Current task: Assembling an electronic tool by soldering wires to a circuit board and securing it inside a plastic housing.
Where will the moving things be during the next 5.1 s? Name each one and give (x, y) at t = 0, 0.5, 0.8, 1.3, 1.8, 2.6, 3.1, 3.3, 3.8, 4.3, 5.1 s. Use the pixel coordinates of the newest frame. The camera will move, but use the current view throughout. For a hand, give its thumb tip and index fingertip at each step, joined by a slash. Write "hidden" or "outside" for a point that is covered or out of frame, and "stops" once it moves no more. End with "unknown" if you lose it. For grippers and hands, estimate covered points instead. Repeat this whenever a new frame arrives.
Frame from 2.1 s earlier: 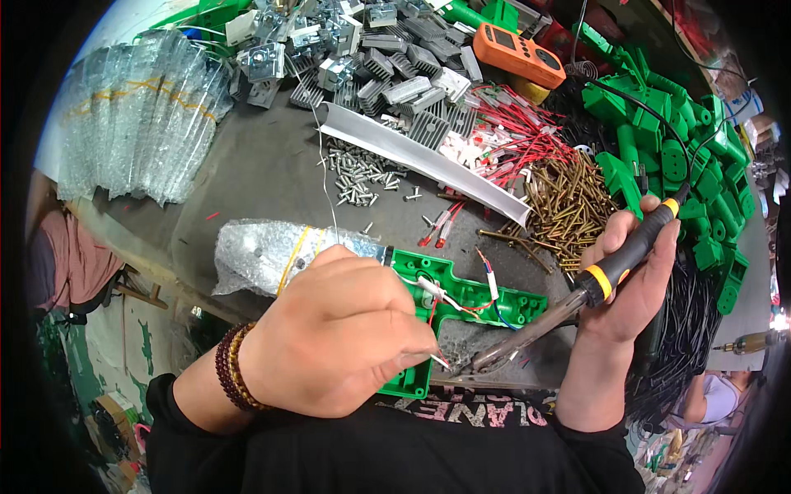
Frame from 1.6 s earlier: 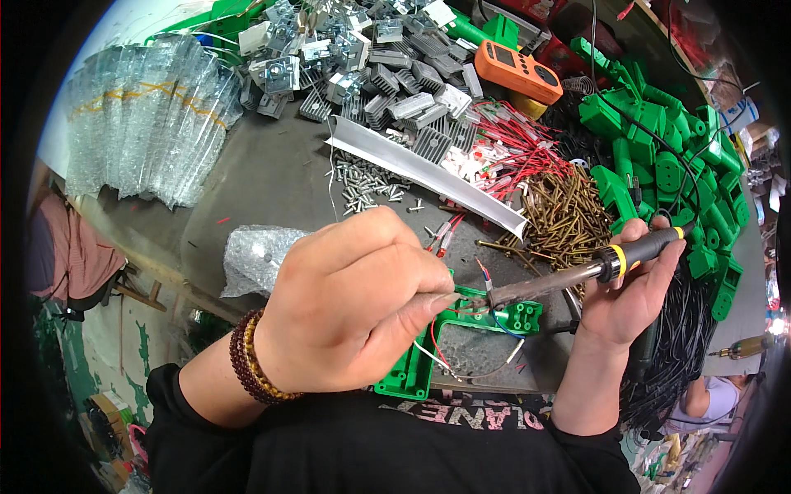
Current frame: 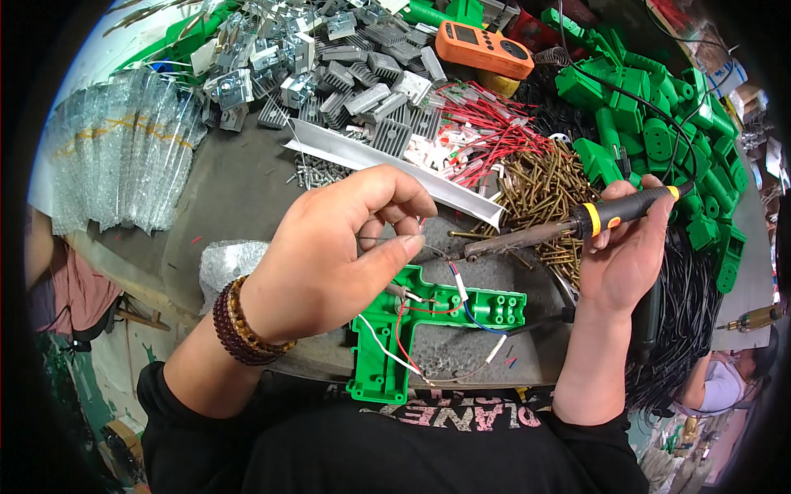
black and yellow soldering iron: hidden (587, 221) (589, 222) (668, 145) (619, 55) (570, 63) stops
green tool housing with bubble-wrapped end: (389, 309) (389, 309) (389, 309) (385, 299) (399, 289) (399, 289) (401, 283) (403, 282) (404, 280) (404, 278) (405, 285)
thin silver solder wire: (371, 238) (376, 243) hidden hidden hidden hidden (350, 234) stops
black power cord with blue and brown leads: (544, 321) (544, 321) (544, 321) (544, 321) (544, 321) (496, 344) (543, 325) (536, 334) (521, 327) (517, 323) (532, 271)
left hand: (411, 246)/(419, 214) (419, 253)/(425, 224) (406, 241)/(416, 205) (347, 339)/(345, 247) (332, 349)/(313, 343) (392, 363)/(415, 351) (401, 352)/(396, 348) (403, 351)/(396, 348) (404, 354)/(407, 344) (408, 350)/(414, 338) (401, 341)/(413, 325)

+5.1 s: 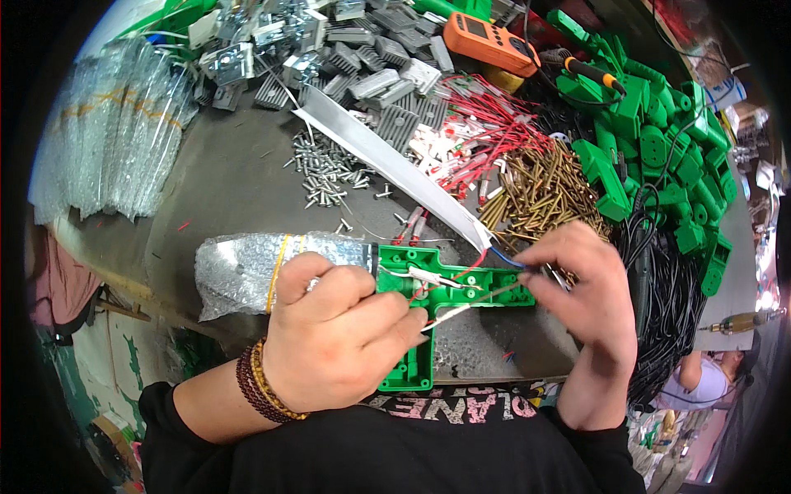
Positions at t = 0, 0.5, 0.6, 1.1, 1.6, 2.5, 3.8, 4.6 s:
long curled white sticker sheet: (393, 164) (393, 164) (393, 164) (393, 164) (377, 146) (427, 175) (368, 163) (368, 163)
grey finned heat sink: hidden hidden hidden hidden hidden hidden (389, 306) (378, 385)
black power cord with blue and brown leads: (531, 266) (549, 290) (549, 290) (549, 290) (587, 297) (548, 294) stops
left hand: (401, 335)/(415, 319) (375, 332)/(384, 287) (357, 336)/(377, 287) (349, 302)/(364, 254) (455, 216)/(437, 188) (426, 203)/(425, 157) (365, 324)/(353, 260) (361, 386)/(381, 348)
right hand: (523, 280)/(520, 260) (415, 353)/(397, 312) (410, 343)/(396, 305) (409, 351)/(409, 337) (467, 254)/(478, 246) (456, 405)/(444, 393) (444, 398)/(431, 384) (434, 391)/(427, 386)

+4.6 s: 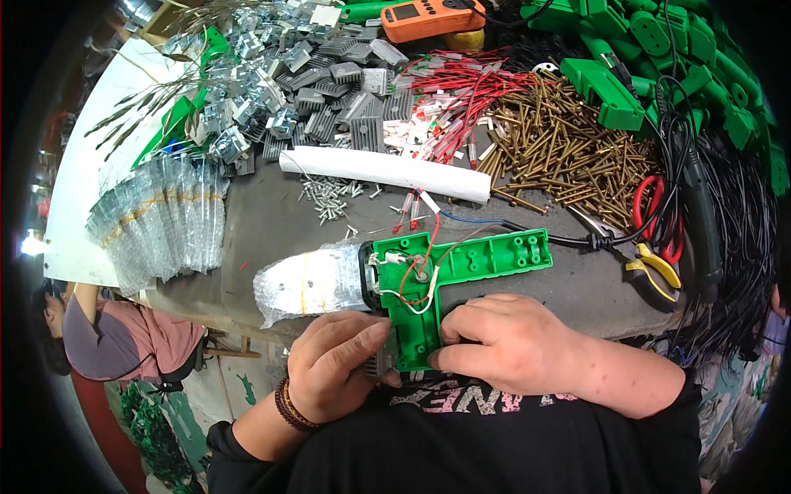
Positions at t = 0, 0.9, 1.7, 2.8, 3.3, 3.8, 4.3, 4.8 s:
green tool housing with bubble-wrapped end: (405, 269) (398, 269) (392, 279) stops
left hand: (398, 368)/(387, 327) (402, 398)/(401, 337) (252, 182)/(242, 156) (187, 83)/(183, 59) (167, 80)/(159, 66) (149, 114)/(149, 85) (371, 448)/(378, 425) (344, 378)/(343, 345)
right hand: (464, 367)/(454, 362) (459, 367)/(441, 362) (462, 371)/(445, 348) (235, 91)/(251, 82) (237, 103)/(255, 86) outside (501, 452)/(460, 435) (552, 378)/(479, 356)

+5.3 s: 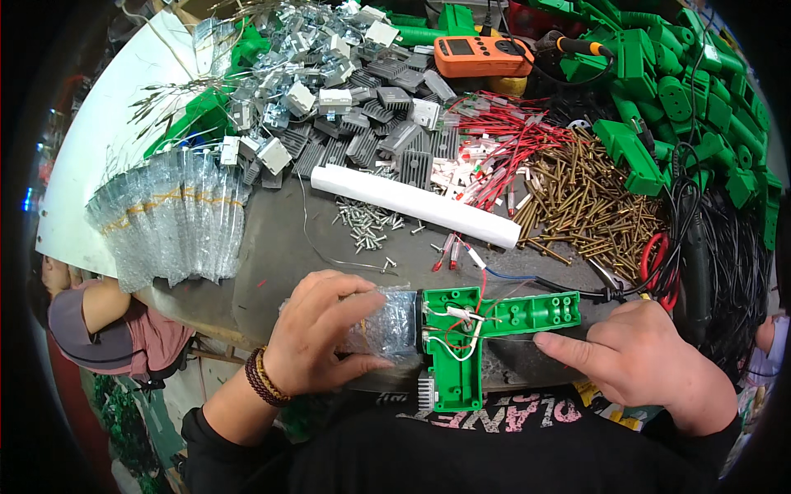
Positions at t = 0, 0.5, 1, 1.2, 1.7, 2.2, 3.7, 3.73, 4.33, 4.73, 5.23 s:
green tool housing with bubble-wrapped end: (451, 319) (448, 317) (451, 314) (450, 311) (453, 312) (464, 313) (452, 313) (455, 313) (460, 288) (457, 288) (456, 294)
thin silver solder wire: (307, 237) (307, 237) (307, 237) (307, 237) (307, 237) (307, 237) (307, 237) (307, 237) (307, 237) (307, 237) (304, 221)
metal and white thermostat switch: hidden hidden hidden hidden hidden hidden (454, 374) (457, 374) (463, 359) (467, 348) (476, 351)
left hand: (381, 359)/(378, 302) (379, 362)/(362, 332) (386, 355)/(411, 334) (395, 350)/(428, 331) (395, 359)/(423, 325) (445, 398)/(454, 364) (444, 420)/(422, 380) (445, 419)/(424, 379) (463, 393)/(434, 356) (457, 393)/(435, 357) (380, 268)/(375, 252)
right hand: (583, 370)/(539, 341) (531, 376)/(481, 341) (495, 376)/(452, 331) (485, 375)/(450, 327) (505, 397)/(485, 332) (477, 403)/(458, 368) (471, 397)/(458, 371) (471, 397)/(459, 371) (491, 375)/(469, 340) (493, 382)/(480, 368) (500, 386)/(498, 363)

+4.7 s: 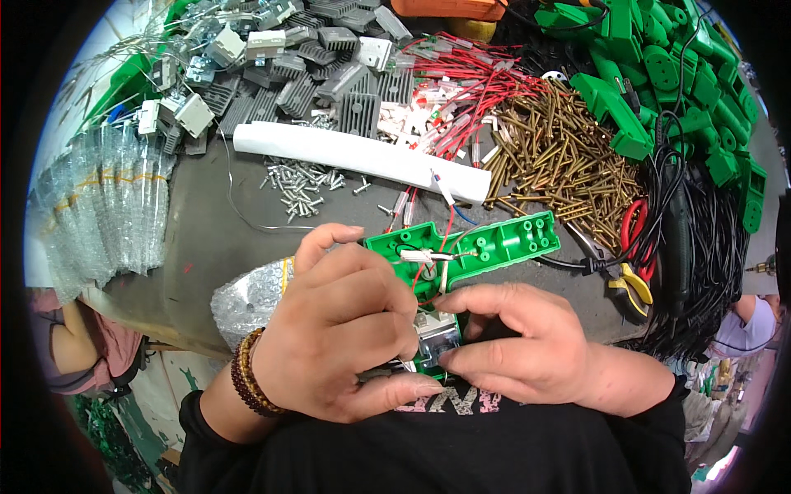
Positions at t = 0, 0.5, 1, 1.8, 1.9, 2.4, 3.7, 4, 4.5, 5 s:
black and yellow soldering iron: hidden hidden outside (600, 184) (609, 194) (612, 201) (556, 212) stops
thin silver solder wire: (236, 210) (228, 190) (218, 166) (235, 196) (237, 194) (242, 198) (259, 196) (234, 201) (220, 197) (226, 201)
left hand: (428, 392)/(397, 353) (320, 241)/(312, 221) (285, 262)/(273, 263) (380, 324)/(361, 326) (382, 324)/(363, 325) (384, 329)/(367, 329) (393, 332)/(408, 316) (351, 363)/(352, 343) (428, 307)/(425, 295) (401, 308)/(414, 285)
right hand: (467, 373)/(453, 360) (477, 378)/(475, 354) (572, 2)/outside (656, 132)/(623, 124) (660, 135)/(628, 127) (676, 139)/(645, 124) (646, 140)/(600, 125) stops

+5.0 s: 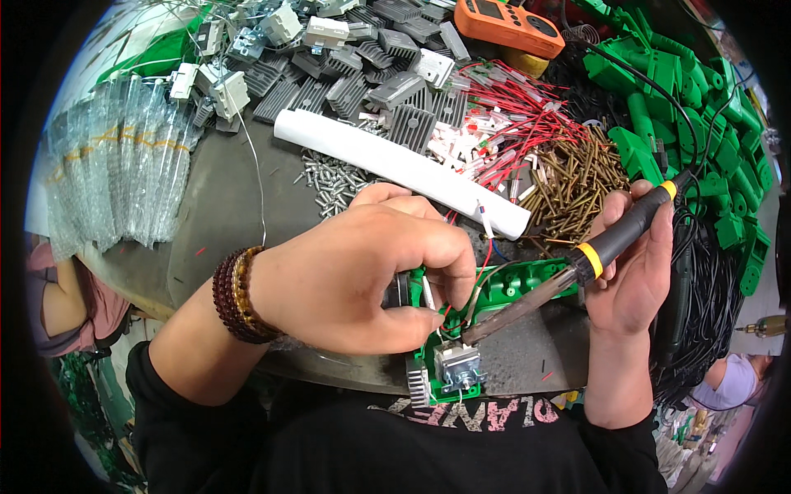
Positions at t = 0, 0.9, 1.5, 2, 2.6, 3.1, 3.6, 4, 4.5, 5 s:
left hand: (426, 329)/(444, 309) (429, 325)/(448, 310) (432, 330)/(444, 320) (432, 333)/(444, 323) (431, 336)/(443, 322) (430, 337)/(448, 325) (431, 336)/(449, 325) (433, 336)/(451, 324) (429, 339)/(446, 327) (426, 342)/(439, 326)

